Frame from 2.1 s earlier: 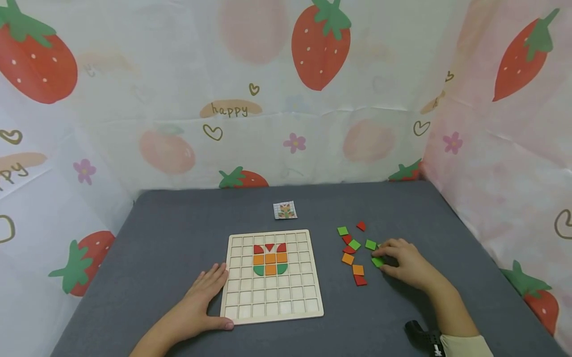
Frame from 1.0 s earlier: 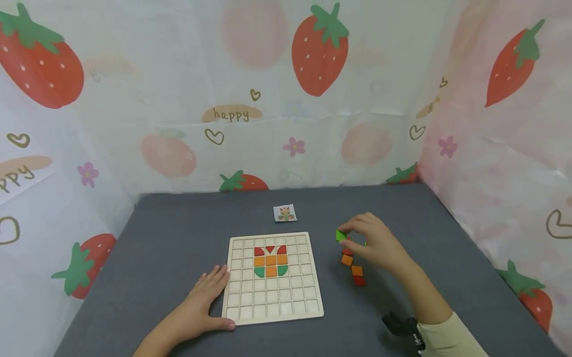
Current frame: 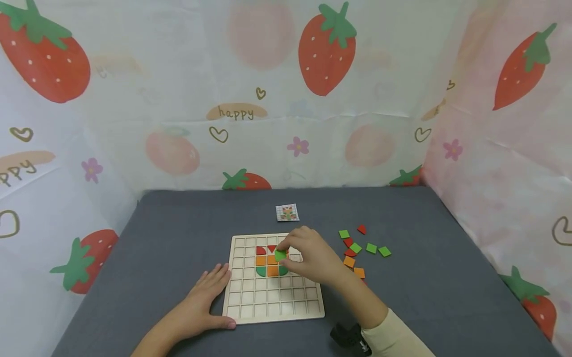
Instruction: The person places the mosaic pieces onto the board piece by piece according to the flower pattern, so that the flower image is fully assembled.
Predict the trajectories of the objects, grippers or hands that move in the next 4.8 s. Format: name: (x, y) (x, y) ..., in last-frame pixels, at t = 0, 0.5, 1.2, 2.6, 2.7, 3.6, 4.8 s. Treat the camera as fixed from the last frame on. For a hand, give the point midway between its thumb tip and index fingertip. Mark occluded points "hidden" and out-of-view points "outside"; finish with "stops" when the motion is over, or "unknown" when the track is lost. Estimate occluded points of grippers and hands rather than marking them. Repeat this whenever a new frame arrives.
light green square tile: (281, 255) (274, 269) (273, 281) stops
right hand: (276, 252) (271, 264) (269, 274) (268, 277) (268, 277) (299, 242) (371, 235)

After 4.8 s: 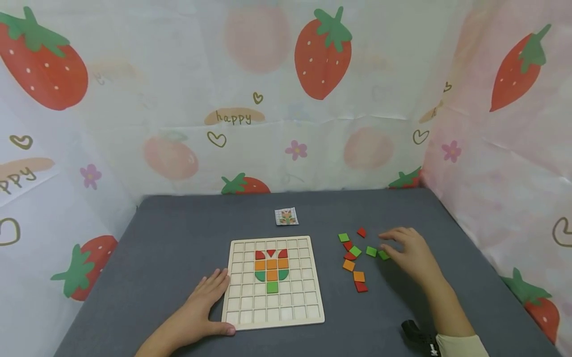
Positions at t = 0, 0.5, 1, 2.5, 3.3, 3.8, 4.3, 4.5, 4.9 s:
light green square tile: (371, 252) (371, 252) (371, 252) (371, 250) (371, 251) (371, 251) (360, 236) (343, 233) (313, 238)
right hand: (370, 238) (370, 242) (366, 245) (362, 246) (362, 247) (362, 247) (351, 235) (337, 231) (308, 237)

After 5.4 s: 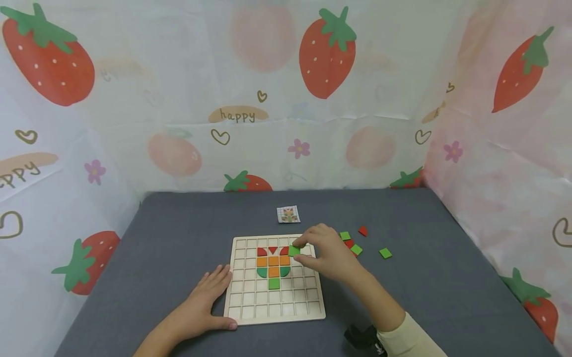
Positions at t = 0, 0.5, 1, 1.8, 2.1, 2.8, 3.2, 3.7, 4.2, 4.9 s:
light green square tile: (294, 251) (282, 267) (275, 286) (274, 298) stops
right hand: (290, 249) (279, 263) (272, 280) (271, 292) (271, 291) (271, 291) (280, 273) (315, 243) (360, 235) (374, 242)

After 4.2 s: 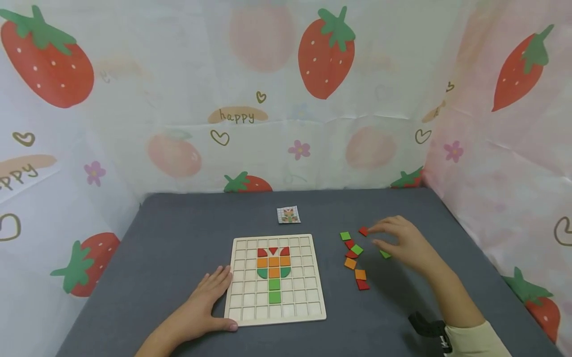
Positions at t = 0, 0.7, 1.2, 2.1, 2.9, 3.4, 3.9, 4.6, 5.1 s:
light green square tile: (385, 254) (385, 254) (385, 254) (385, 254) (370, 242) (332, 246) (301, 260) (276, 296) (275, 309)
right hand: (361, 235) (375, 242) (374, 248) (373, 249) (359, 241) (323, 245) (295, 258) (272, 289) (271, 303)

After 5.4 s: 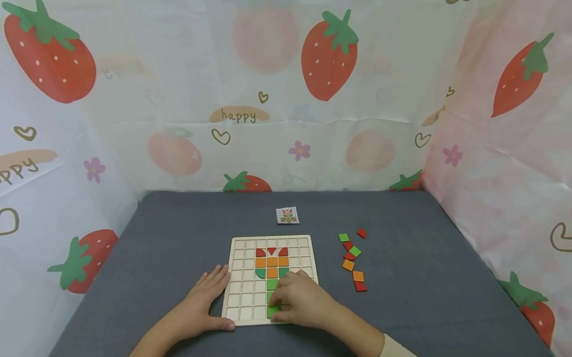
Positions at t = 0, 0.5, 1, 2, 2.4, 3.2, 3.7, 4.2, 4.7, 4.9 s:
right hand: (268, 306) (267, 306) (268, 307) (296, 263) (319, 237) (330, 229) stops

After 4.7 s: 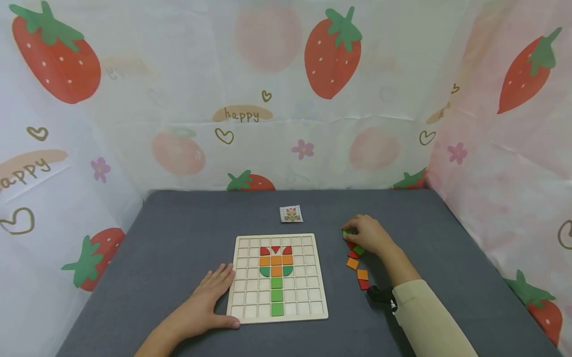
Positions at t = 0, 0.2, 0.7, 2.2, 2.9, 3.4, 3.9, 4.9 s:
light green square tile: (347, 234) (344, 234) (325, 232) (252, 279) (252, 283) stops
right hand: (335, 230) (333, 230) (317, 228) (247, 274) (247, 279) (247, 279) (270, 248) (346, 217)

